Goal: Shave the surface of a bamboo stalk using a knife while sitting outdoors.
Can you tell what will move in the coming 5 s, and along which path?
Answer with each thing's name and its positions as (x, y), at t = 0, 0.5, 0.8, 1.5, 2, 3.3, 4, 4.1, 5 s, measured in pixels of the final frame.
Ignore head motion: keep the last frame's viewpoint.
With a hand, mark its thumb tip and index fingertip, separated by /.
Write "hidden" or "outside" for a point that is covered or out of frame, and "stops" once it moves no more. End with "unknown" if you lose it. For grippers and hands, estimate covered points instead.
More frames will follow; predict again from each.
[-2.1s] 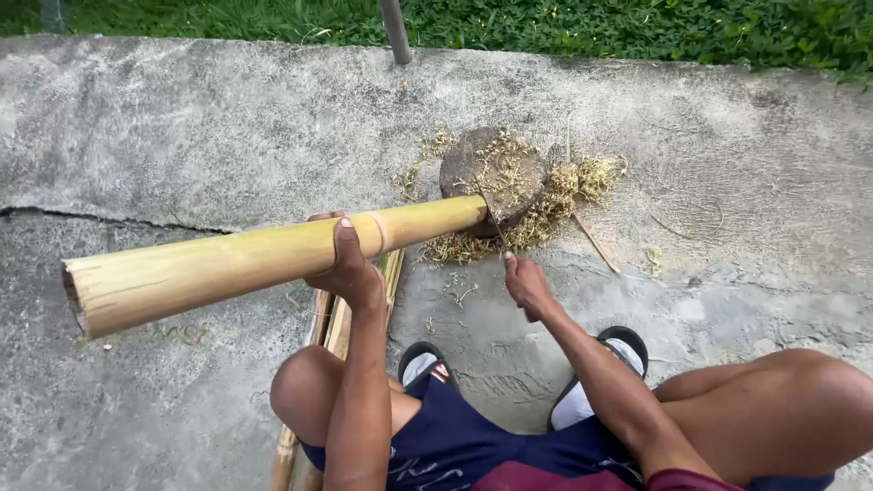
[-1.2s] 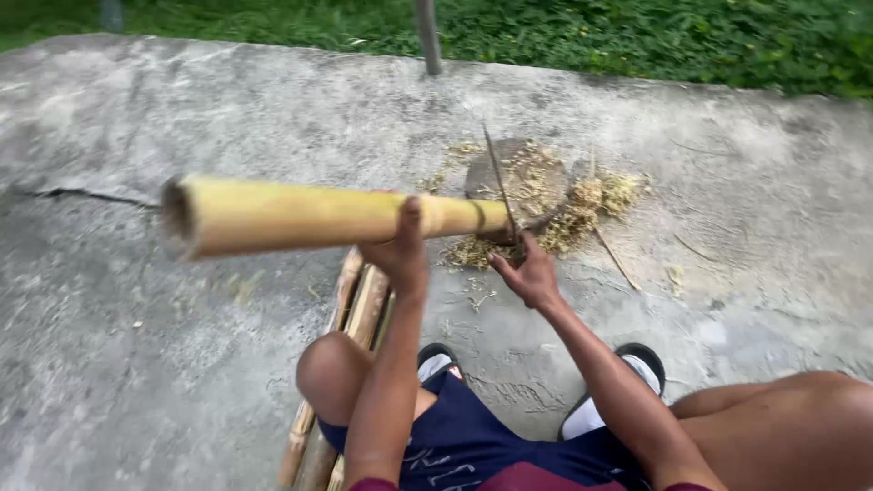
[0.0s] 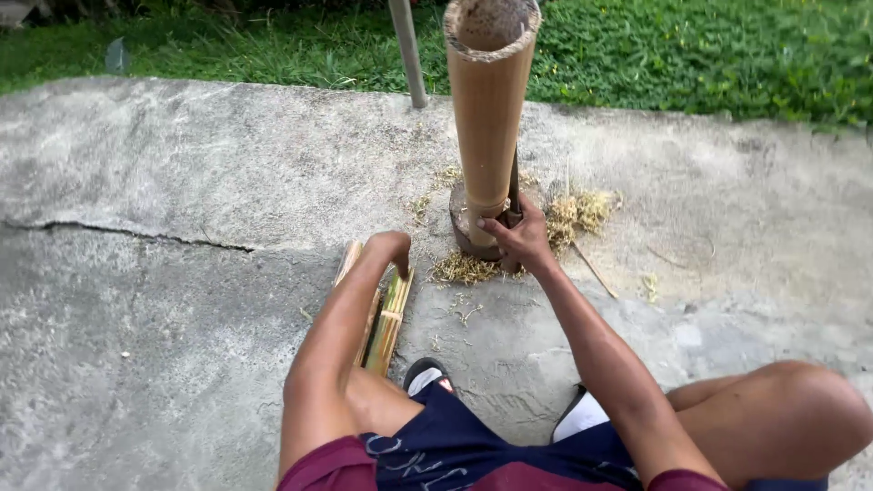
thick yellow bamboo stalk: (487, 130) (392, 168) (324, 222) (307, 232) (309, 236) (308, 232) (311, 232) (310, 229) (304, 233)
long knife: (514, 184) (481, 211) (468, 240) (488, 249) (473, 248) (495, 246) (499, 248) (495, 243) (465, 251)
left hand: (401, 281)/(397, 257) (430, 183)/(394, 130) (323, 213)/(274, 191) (297, 230)/(260, 207) (301, 242)/(263, 212) (295, 230)/(254, 209) (300, 222)/(260, 208) (298, 224)/(255, 209) (290, 221)/(249, 212)
right hand: (477, 224)/(495, 193) (496, 240)/(495, 247) (493, 262)/(491, 286) (501, 263)/(501, 289) (489, 264)/(494, 284) (503, 261)/(506, 288) (505, 263)/(496, 283) (502, 269)/(504, 297) (484, 271)/(487, 296)

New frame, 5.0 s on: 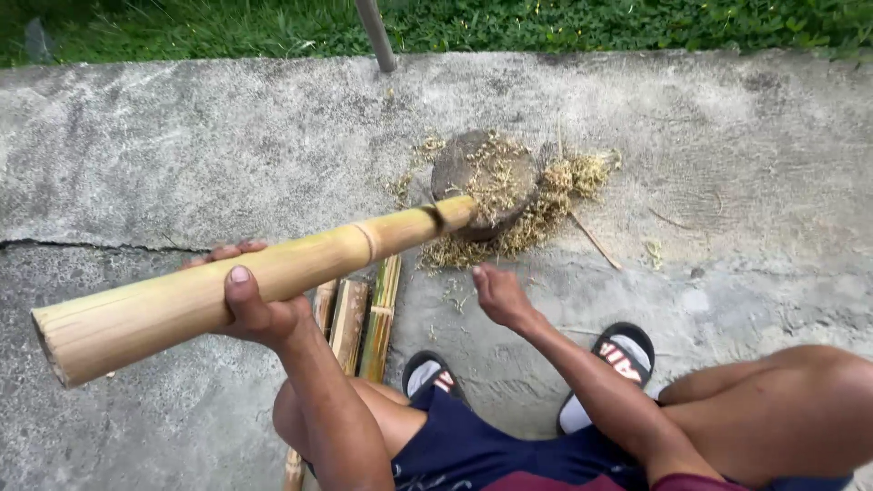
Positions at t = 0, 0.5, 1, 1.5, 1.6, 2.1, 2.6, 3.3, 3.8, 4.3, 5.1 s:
long knife: (456, 240) (489, 224) (477, 228) (445, 235) (483, 228) (485, 221) (493, 232) (491, 226) (464, 237) (450, 233) (453, 242)
left hand: (237, 271)/(189, 262) (237, 267)/(187, 261) (233, 270)/(185, 264) (237, 265)/(195, 262) (234, 268)/(193, 265) (232, 258)/(200, 251) (243, 260)/(228, 247) (263, 269)/(199, 262) (259, 261)/(204, 250) (259, 263)/(205, 256) (251, 263)/(206, 260)
right hand: (479, 260)/(485, 285) (494, 250)/(493, 279) (495, 255)/(496, 281) (470, 264)/(476, 282) (486, 253)/(489, 275) (493, 246)/(496, 272) (503, 254)/(505, 262) (501, 256)/(508, 255) (485, 262)/(487, 260) (476, 274)/(480, 268) (473, 274)/(476, 262)

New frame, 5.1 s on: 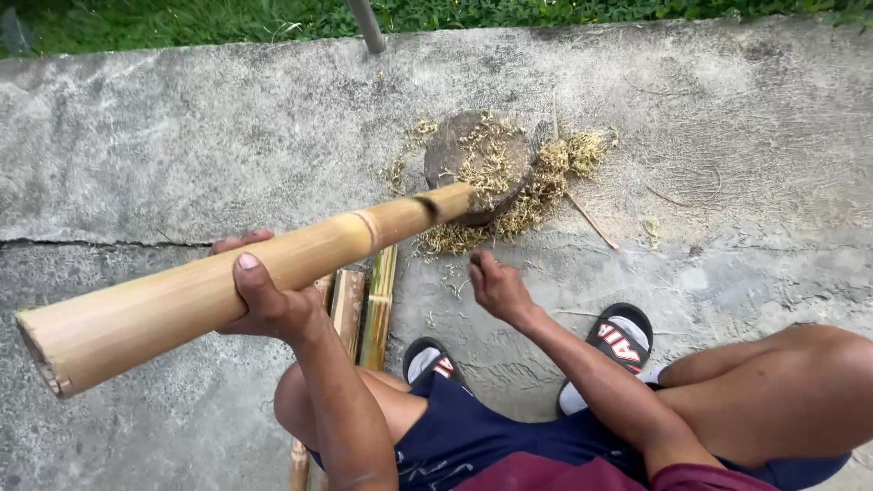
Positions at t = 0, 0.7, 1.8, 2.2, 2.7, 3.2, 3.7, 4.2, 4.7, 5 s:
thick yellow bamboo stalk: (252, 274) (254, 270) (253, 268) (253, 266) (252, 263) (245, 267) (248, 253) (257, 261) stops
long knife: (452, 230) (441, 222) (464, 221) (461, 225) (440, 214) (483, 215) (484, 207) (470, 210) (454, 224) (489, 216)
left hand: (243, 258)/(198, 255) (244, 252)/(202, 253) (245, 248)/(209, 250) (234, 245)/(209, 251) (233, 241)/(197, 256) (225, 242)/(191, 261) (222, 239)/(183, 261) (242, 250)/(181, 248) (242, 257)/(180, 251) (239, 260)/(180, 254)
right hand: (472, 263)/(475, 250) (471, 264)/(473, 256) (483, 254)/(489, 250) (481, 254)/(486, 248) (470, 264)/(476, 252) (481, 261)/(481, 270) (493, 250)/(504, 255) (488, 249)/(493, 238) (479, 245)/(481, 242) (494, 250)/(496, 259)

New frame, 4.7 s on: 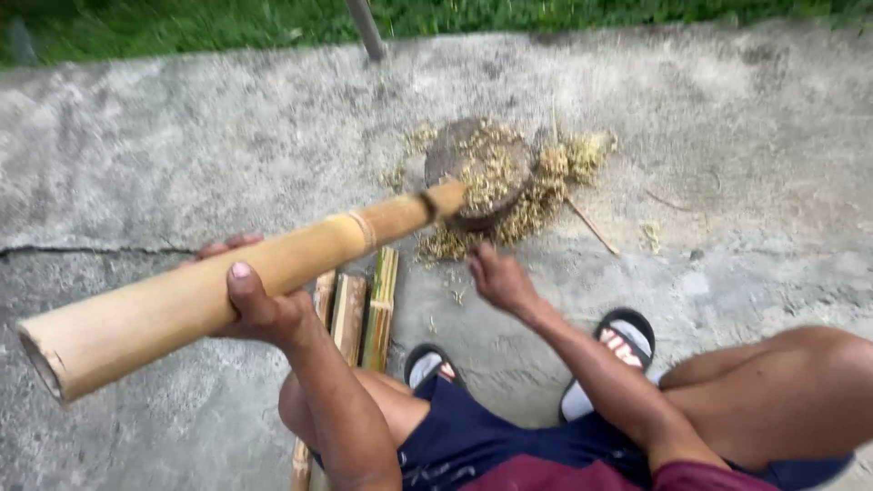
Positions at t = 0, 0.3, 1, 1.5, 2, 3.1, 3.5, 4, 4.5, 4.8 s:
long knife: (450, 226) (485, 218) (492, 208) (456, 219) (485, 214) (489, 218) (461, 227) (491, 205) (494, 212) (475, 221)
left hand: (236, 268)/(176, 264) (234, 271)/(176, 267) (230, 275)/(173, 268) (231, 257)/(179, 267) (234, 261)/(194, 262) (246, 273)/(171, 264) (247, 272)/(182, 269) stops
right hand: (476, 247)/(478, 244) (491, 251)/(494, 260) (499, 235)/(503, 244) (472, 264)/(478, 253) (494, 250)/(503, 262) (497, 262)/(503, 269) (480, 258)/(487, 256) (502, 241)/(508, 255) (506, 246)/(512, 266) (494, 251)/(499, 257)

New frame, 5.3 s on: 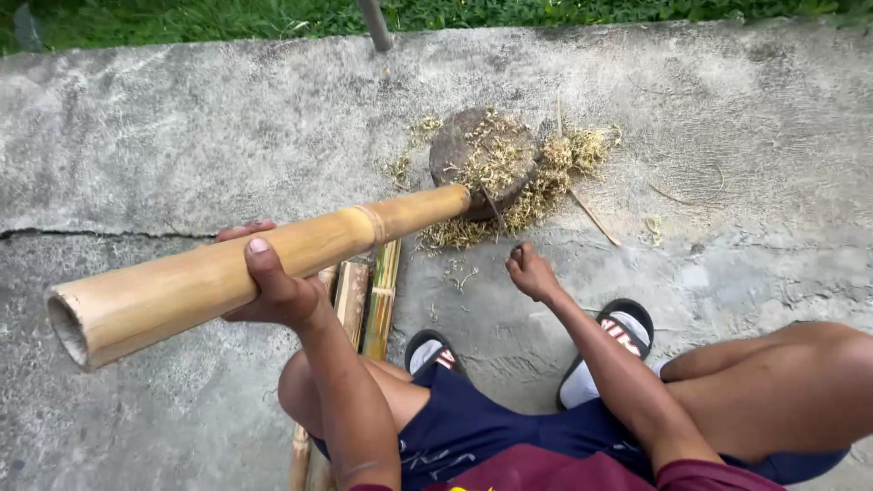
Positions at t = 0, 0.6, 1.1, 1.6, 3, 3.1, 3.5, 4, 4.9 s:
long knife: (498, 217) (488, 218) (480, 221) (449, 238) (490, 221) (489, 219) (484, 218) (461, 232) (437, 220)
left hand: (254, 247)/(203, 244) (262, 256)/(197, 249) (257, 243)/(220, 243) (256, 244)/(232, 245) (235, 243)/(217, 248) (240, 244)/(223, 250) (243, 239)/(212, 250) (247, 242)/(228, 250) (231, 233)/(211, 248)
right hand: (506, 261)/(518, 257) (507, 264)/(505, 267) (497, 274)/(500, 271) (485, 275)/(487, 274) (502, 266)/(502, 271) (498, 266)/(506, 273) (501, 266)/(503, 265) (487, 271)/(494, 269) (474, 273)/(478, 268)

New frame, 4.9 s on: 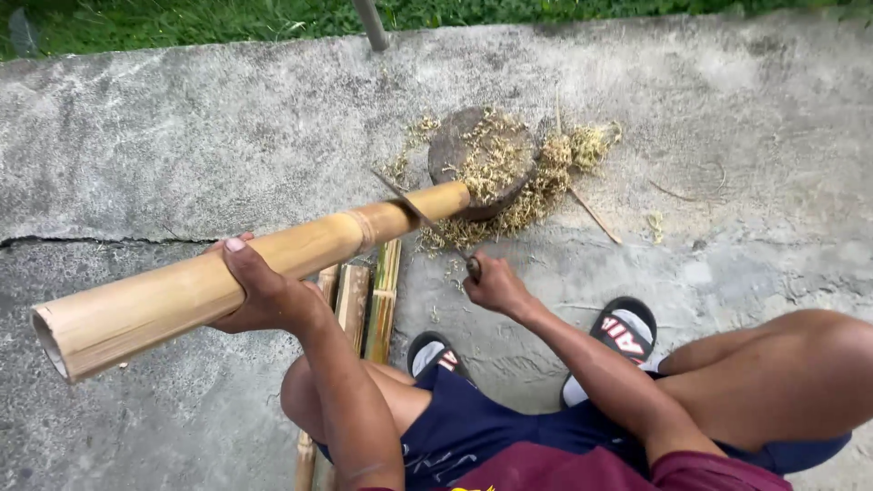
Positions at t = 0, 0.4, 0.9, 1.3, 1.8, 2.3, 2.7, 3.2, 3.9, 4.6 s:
long knife: (434, 228) (440, 233) (479, 226) (486, 232) (482, 224) (489, 219) (532, 205) (481, 222) (490, 212) (495, 207)
left hand: (227, 245)/(207, 260) (225, 243)/(200, 262) (220, 247)/(196, 265) (224, 248)/(197, 271) (222, 248)/(187, 274) (247, 256)/(211, 243) (249, 272)/(181, 251) (260, 253)/(204, 239) (260, 259)/(209, 245) (256, 263)/(210, 245)
right hand: (472, 280)/(476, 275) (480, 277)/(482, 273) (493, 277)/(492, 284) (497, 277)/(499, 282) (497, 277)/(501, 282) (498, 256)/(511, 264) (531, 237)/(529, 255) (496, 246)/(500, 262) (507, 239)/(509, 251) (506, 239)/(505, 254)

